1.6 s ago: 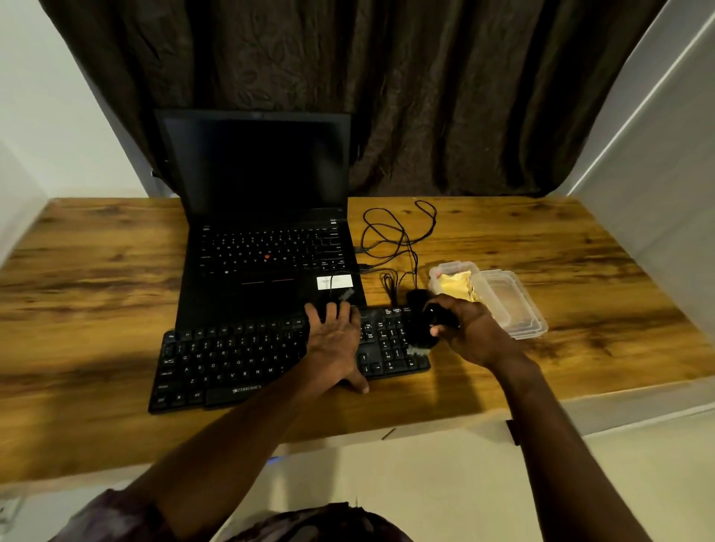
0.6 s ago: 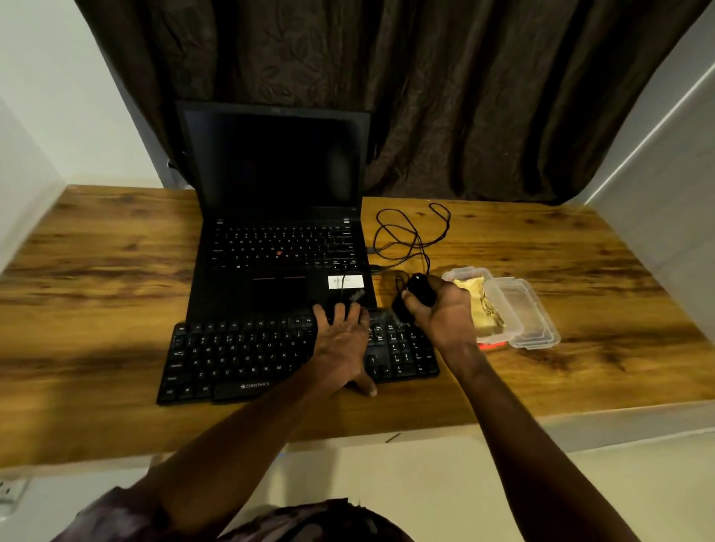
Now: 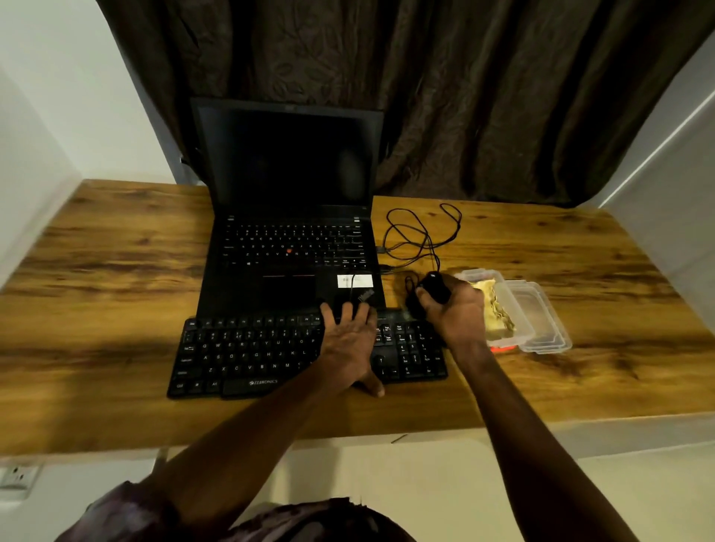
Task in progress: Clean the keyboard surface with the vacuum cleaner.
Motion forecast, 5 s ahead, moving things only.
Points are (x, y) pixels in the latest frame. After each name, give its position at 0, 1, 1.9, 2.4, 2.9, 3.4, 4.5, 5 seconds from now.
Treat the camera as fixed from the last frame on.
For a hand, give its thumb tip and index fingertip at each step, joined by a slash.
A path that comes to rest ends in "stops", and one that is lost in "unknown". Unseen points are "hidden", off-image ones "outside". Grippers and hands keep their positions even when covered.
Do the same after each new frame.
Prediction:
black handheld cleaning brush (keyboard vacuum): (428, 294) (408, 298) (414, 313) (406, 313) (400, 315) (406, 326) (426, 336) (417, 314)
left hand: (384, 394)/(371, 306) (347, 395)/(334, 303) (279, 405)/(276, 307) stops
right hand: (419, 290)/(427, 282) (398, 295)/(409, 282) (394, 307)/(413, 303) (386, 307)/(406, 306) (387, 311)/(399, 303) (393, 324)/(407, 314) (433, 352)/(425, 324) (421, 323)/(412, 300)

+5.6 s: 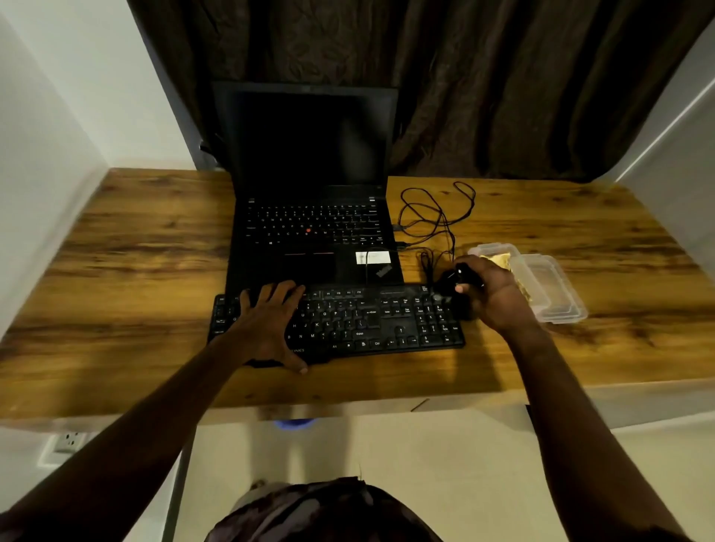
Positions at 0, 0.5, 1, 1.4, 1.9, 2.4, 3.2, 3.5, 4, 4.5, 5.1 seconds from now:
black handheld cleaning brush (keyboard vacuum): (456, 282) (443, 306) (379, 321) (360, 314) (343, 278) (328, 295) (290, 286) (278, 307) (252, 276) (231, 317) (218, 290)
left hand: (308, 371)/(300, 284) (308, 373)/(300, 284) (305, 372)/(298, 284) (252, 376)/(245, 286) (231, 376)/(228, 284) (232, 374)/(225, 283) (225, 377)/(224, 283) (224, 378)/(224, 283) (220, 379)/(223, 284) (225, 376)/(216, 276) (219, 373)/(197, 268)
right hand: (463, 289)/(454, 266) (435, 322)/(440, 291) (371, 329)/(386, 310) (350, 322)/(364, 292) (342, 293)/(339, 267) (329, 303)/(327, 275) (287, 297)/(287, 268) (276, 317)/(273, 289) (252, 286)/(252, 260) (230, 324)/(226, 294) (202, 293)/(218, 281)

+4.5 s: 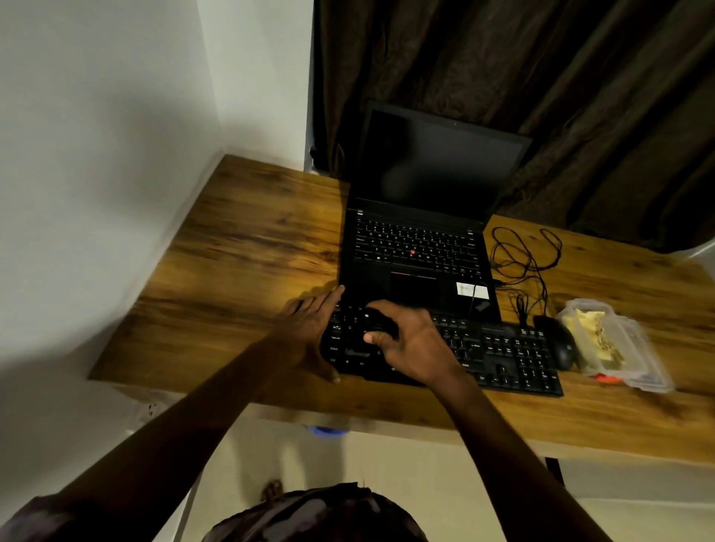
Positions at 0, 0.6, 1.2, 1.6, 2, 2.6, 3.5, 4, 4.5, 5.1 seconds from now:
black handheld cleaning brush (keyboard vacuum): (366, 329) (355, 300) (467, 321) (373, 314) (413, 330) (368, 336) (522, 372) (592, 385) (647, 409) (627, 400)
left hand: (340, 382)/(339, 283) (343, 380)/(330, 273) (344, 384)/(333, 276) (343, 382)/(332, 277) (343, 382)/(334, 278) (343, 383)/(335, 278) (347, 383)/(337, 287) (476, 384)/(470, 335) (630, 456)/(635, 384) (630, 432)/(621, 372)
right hand: (366, 335)/(363, 306) (343, 300)/(354, 291) (456, 314)/(482, 308) (360, 312)/(379, 308) (404, 323)/(422, 324) (355, 340)/(374, 327) (520, 363)/(528, 367) (596, 405)/(574, 379) (663, 391)/(629, 387) (637, 386)/(621, 381)

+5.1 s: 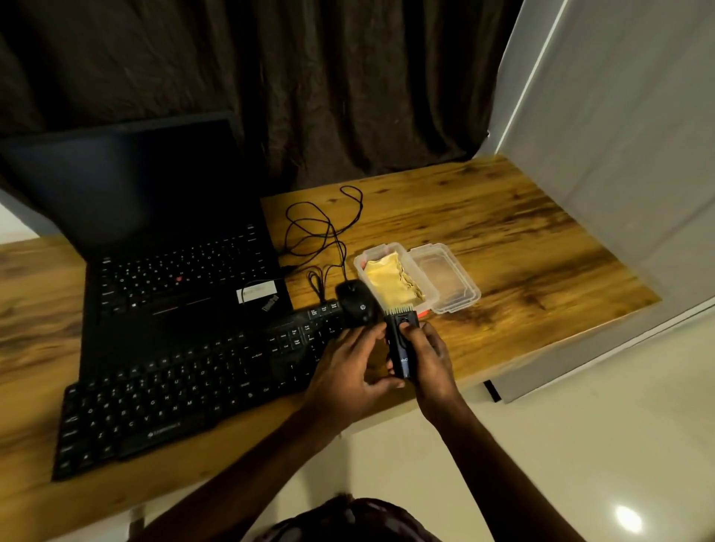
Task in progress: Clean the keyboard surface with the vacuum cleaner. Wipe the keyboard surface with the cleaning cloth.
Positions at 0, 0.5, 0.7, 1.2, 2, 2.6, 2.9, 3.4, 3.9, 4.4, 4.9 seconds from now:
yellow cleaning cloth: (392, 280) (392, 280) (392, 280) (392, 280) (379, 272) (373, 252) (341, 255) (225, 304) (138, 341) (95, 336) (76, 386)
left hand: (403, 380)/(384, 321) (386, 383)/(367, 324) (362, 388)/(350, 332) (339, 372)/(332, 331) (307, 349)/(310, 334) (373, 267)/(354, 243) (336, 261)/(333, 255) (205, 290)/(210, 281) (103, 332)/(86, 322) (43, 367)/(33, 355) (65, 491)/(57, 382)
right hand: (405, 327)/(395, 326) (392, 343)/(392, 333) (385, 353)/(390, 335) (394, 320)/(407, 323) (373, 270)/(373, 251) (372, 234)/(374, 226) (342, 214)/(344, 202) (223, 299)/(221, 277) (124, 332)/(123, 321) (81, 343)/(79, 326) (66, 395)/(59, 386)

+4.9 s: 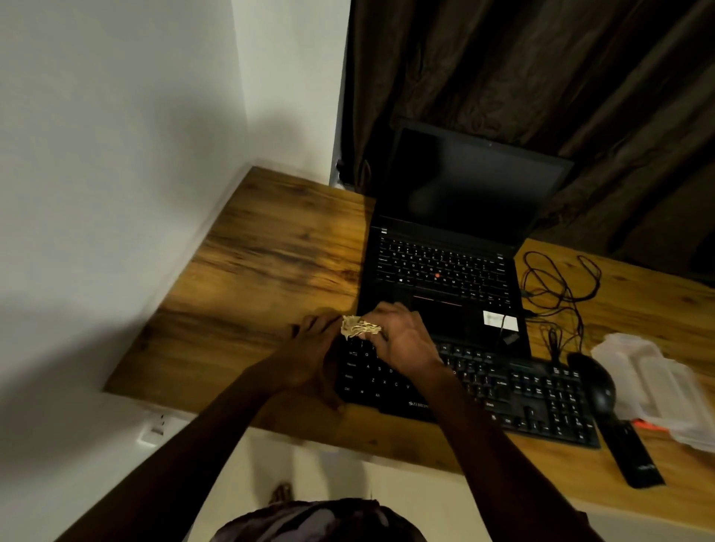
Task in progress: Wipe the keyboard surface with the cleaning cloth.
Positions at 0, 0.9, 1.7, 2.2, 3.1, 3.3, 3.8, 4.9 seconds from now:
yellow cleaning cloth: (360, 327) (378, 334) (372, 336) (389, 337) (401, 343) (439, 346) (462, 348) (461, 360)
right hand: (363, 334)/(357, 323) (393, 345)/(380, 324) (394, 347)/(373, 326) (409, 351)/(391, 328) (421, 360)/(404, 334) (456, 364)/(446, 338) (482, 374)/(472, 347) (478, 387)/(470, 363)

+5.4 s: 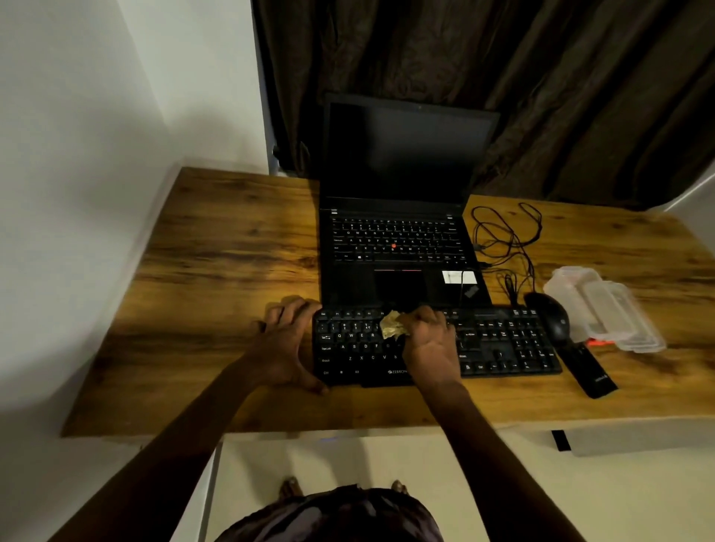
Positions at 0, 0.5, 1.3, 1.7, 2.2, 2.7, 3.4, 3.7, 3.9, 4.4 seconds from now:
yellow cleaning cloth: (392, 325) (376, 321) (348, 324) (317, 346) (319, 351) (323, 354) (336, 363) (342, 349) (344, 361) (335, 360)
right hand: (410, 337)/(398, 314) (394, 330)/(383, 309) (365, 335)/(357, 313) (332, 351)/(317, 332) (332, 353)/(314, 341) (339, 356)/(318, 341) (362, 362)/(337, 352) (364, 352)/(336, 337) (369, 360)/(340, 349) (357, 377)/(338, 359)

